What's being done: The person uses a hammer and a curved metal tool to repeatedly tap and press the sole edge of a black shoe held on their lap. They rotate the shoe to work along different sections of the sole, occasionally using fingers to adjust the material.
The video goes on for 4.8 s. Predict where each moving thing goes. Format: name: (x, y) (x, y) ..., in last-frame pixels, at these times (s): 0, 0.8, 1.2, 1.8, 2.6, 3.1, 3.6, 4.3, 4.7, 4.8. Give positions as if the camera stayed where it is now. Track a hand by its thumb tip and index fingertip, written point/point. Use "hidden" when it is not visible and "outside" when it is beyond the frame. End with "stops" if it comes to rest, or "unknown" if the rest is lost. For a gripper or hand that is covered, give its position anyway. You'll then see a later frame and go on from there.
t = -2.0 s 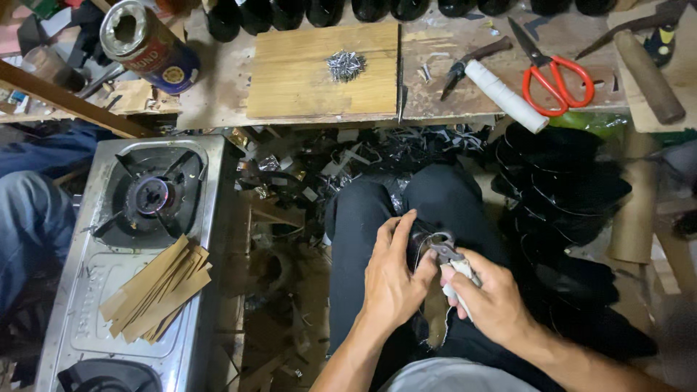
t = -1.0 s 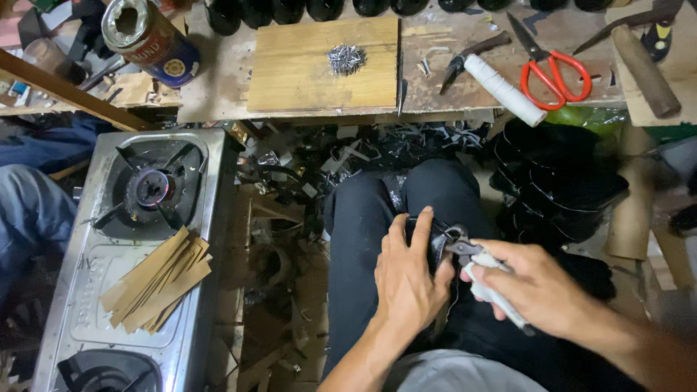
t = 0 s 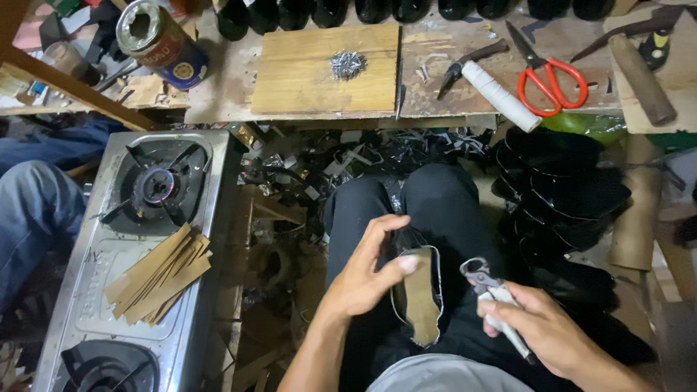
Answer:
black shoe on a wooden last: (418, 285) (446, 293) (435, 288) (425, 281) (430, 281) (428, 285) (426, 284) (422, 289) (432, 275) (442, 268)
metal lasting pincers with white-wrapped handles: (494, 301) (502, 291) (488, 293) (490, 314) (500, 299) (492, 302) (491, 301) (492, 296) (502, 281) (514, 274)
left hand: (402, 254)/(402, 226) (448, 236)/(451, 242) (433, 248)/(438, 240) (418, 285)/(415, 249) (426, 281)/(427, 249) (428, 289)/(424, 252) (422, 283)/(420, 250) (407, 289)/(417, 255) (419, 273)/(416, 232) (432, 285)/(428, 246)
right hand: (485, 302)/(479, 304) (520, 316)/(482, 275) (494, 308)/(474, 273) (493, 327)/(468, 322) (484, 304)/(481, 307) (481, 310)/(481, 315) (470, 305)/(474, 310) (486, 297)/(479, 314) (494, 280)/(489, 293) (510, 278)/(499, 280)

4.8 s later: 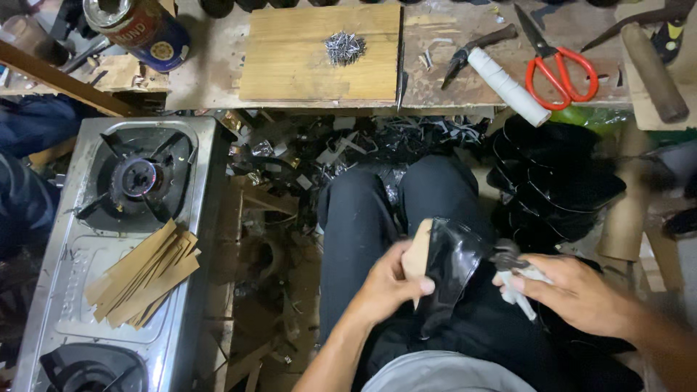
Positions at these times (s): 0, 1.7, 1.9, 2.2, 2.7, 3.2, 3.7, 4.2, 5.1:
black shoe on a wooden last: (444, 270) (58, 145) (115, 207) (305, 218) (390, 206) (390, 204) (400, 199) (400, 199) (406, 194)
metal lasting pincers with white-wrapped handles: (518, 277) hidden (477, 263) (441, 268) (405, 250) (404, 243) (407, 244) (418, 234) (436, 224)
left hand: (435, 288)/(429, 246) (99, 191)/(35, 136) (136, 263)/(79, 214) (279, 274)/(266, 225) (355, 239)/(356, 214) (361, 241)/(361, 214) (379, 219)/(384, 196) (383, 222)/(388, 197) (402, 211)/(401, 180)

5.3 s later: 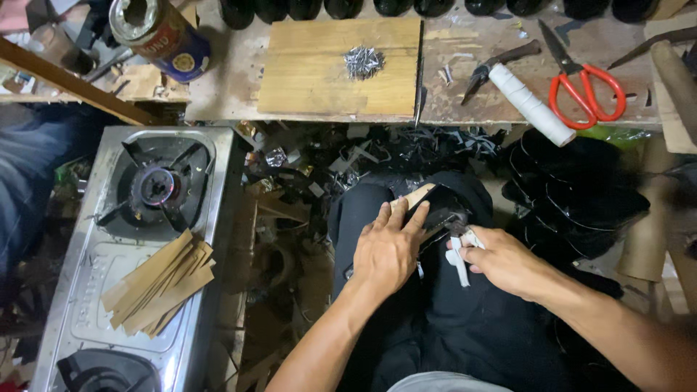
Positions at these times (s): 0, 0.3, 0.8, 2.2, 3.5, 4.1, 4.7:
black shoe on a wooden last: (427, 216) (429, 216) (429, 215) (413, 225) (416, 221) stops
metal lasting pincers with white-wrapped handles: (460, 246) (471, 237) (488, 230) (428, 269) (437, 255) (438, 247) (503, 336)
left hand: (421, 235)/(423, 201) (423, 231)/(423, 201) (425, 219)/(421, 188) (376, 270)/(378, 238) (392, 257)/(391, 208) stops
right hand: (459, 249)/(455, 247) (467, 243)/(463, 222) (477, 235)/(477, 221) (436, 284)/(419, 251) (427, 262)/(436, 256) (426, 255)/(435, 251) (543, 363)/(544, 324)

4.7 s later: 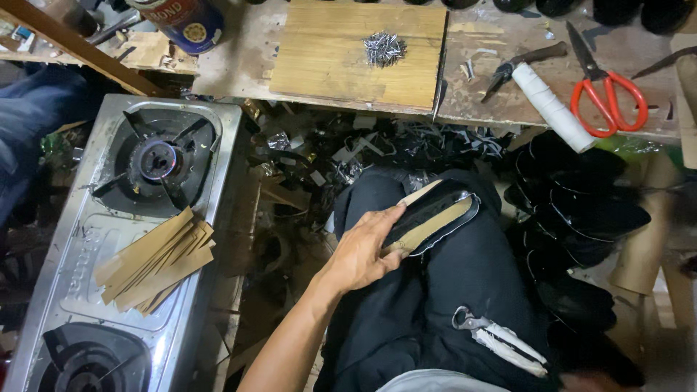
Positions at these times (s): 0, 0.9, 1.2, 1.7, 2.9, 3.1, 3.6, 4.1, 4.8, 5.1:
black shoe on a wooden last: (427, 220) (436, 216) (437, 220) (457, 208) (434, 212) (440, 214) stops
metal lasting pincers with white-wrapped handles: (497, 338) (497, 338) (497, 338) (482, 338) (428, 256) (434, 257) (431, 256) (453, 250) (462, 254) (470, 240)
left hand: (396, 257)/(399, 205) (441, 226)/(440, 179) (446, 227)/(441, 186) (448, 211)/(453, 160) (398, 248)/(409, 215) (400, 249)/(412, 216) (412, 238)/(417, 205) (413, 243)/(422, 207) (423, 234)/(428, 196) (425, 233)/(431, 192)
right hand: (533, 369)/(537, 331) (572, 361)/(584, 334) (575, 378)/(583, 348) (491, 362)/(491, 317) (428, 266)/(424, 255) (434, 271)/(434, 246) (436, 269)/(437, 246) (451, 265)/(447, 242) (458, 258)/(451, 245) (479, 257)/(471, 225)

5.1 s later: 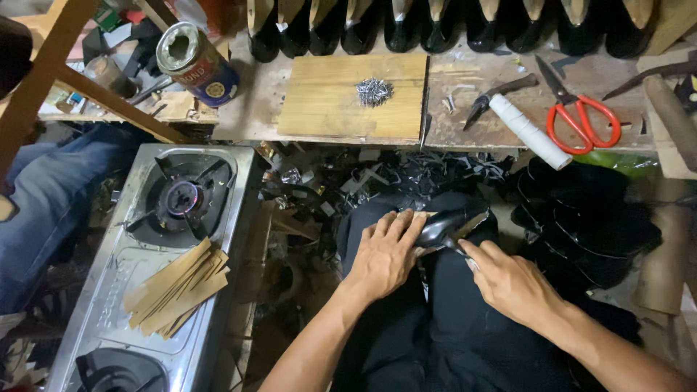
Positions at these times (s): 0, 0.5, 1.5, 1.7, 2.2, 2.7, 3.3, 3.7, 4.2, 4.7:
black shoe on a wooden last: (433, 231) (435, 227) (427, 220) (422, 219) (421, 217) (404, 263) (203, 160) (210, 177) (412, 295) (449, 327)
metal lasting pincers with white-wrapped handles: (467, 257) (478, 265) (465, 238) (463, 244) (449, 244) (464, 259) (266, 166) (282, 175) (485, 300) (480, 319)
left hand: (419, 250)/(421, 211) (434, 237)/(433, 199) (377, 241)/(377, 217) (371, 242)/(374, 219) (369, 241)/(374, 218) (329, 250)/(332, 218) (341, 231)/(340, 213) (339, 251)/(336, 227) (395, 284)/(365, 221) (422, 256)/(441, 260)
right hand: (473, 272)/(464, 241) (479, 268)/(476, 252) (461, 240)/(474, 246) (456, 247)/(463, 247) (445, 248)/(457, 254) (469, 248)/(430, 268) (243, 197)/(232, 148) (262, 211)/(248, 162) (459, 314)/(458, 295) (488, 337)/(472, 328)

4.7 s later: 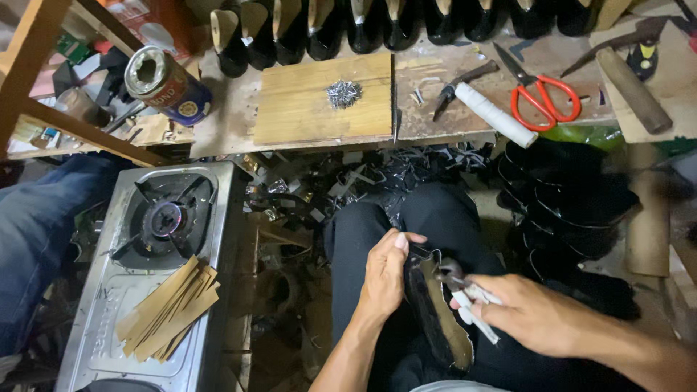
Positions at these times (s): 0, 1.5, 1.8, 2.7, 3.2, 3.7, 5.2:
black shoe on a wooden last: (436, 305) (438, 313) (438, 311) (441, 297) (446, 297) (452, 301) (454, 312)
metal lasting pincers with white-wrapped handles: (468, 296) (464, 292) (460, 293) (457, 273) (466, 267) (473, 278) (477, 296)
left hand: (403, 240)/(422, 243) (395, 245)/(417, 251) (402, 251)/(417, 245) (431, 254)/(427, 223) (438, 259)/(435, 223) (438, 262)/(439, 232) (435, 273)/(439, 245)
right hand: (473, 309)/(458, 303) (458, 295)/(468, 306) (462, 296)/(464, 295) (460, 289)/(453, 247) (478, 285)/(463, 243) (473, 287)/(463, 257) (471, 307)/(467, 279)

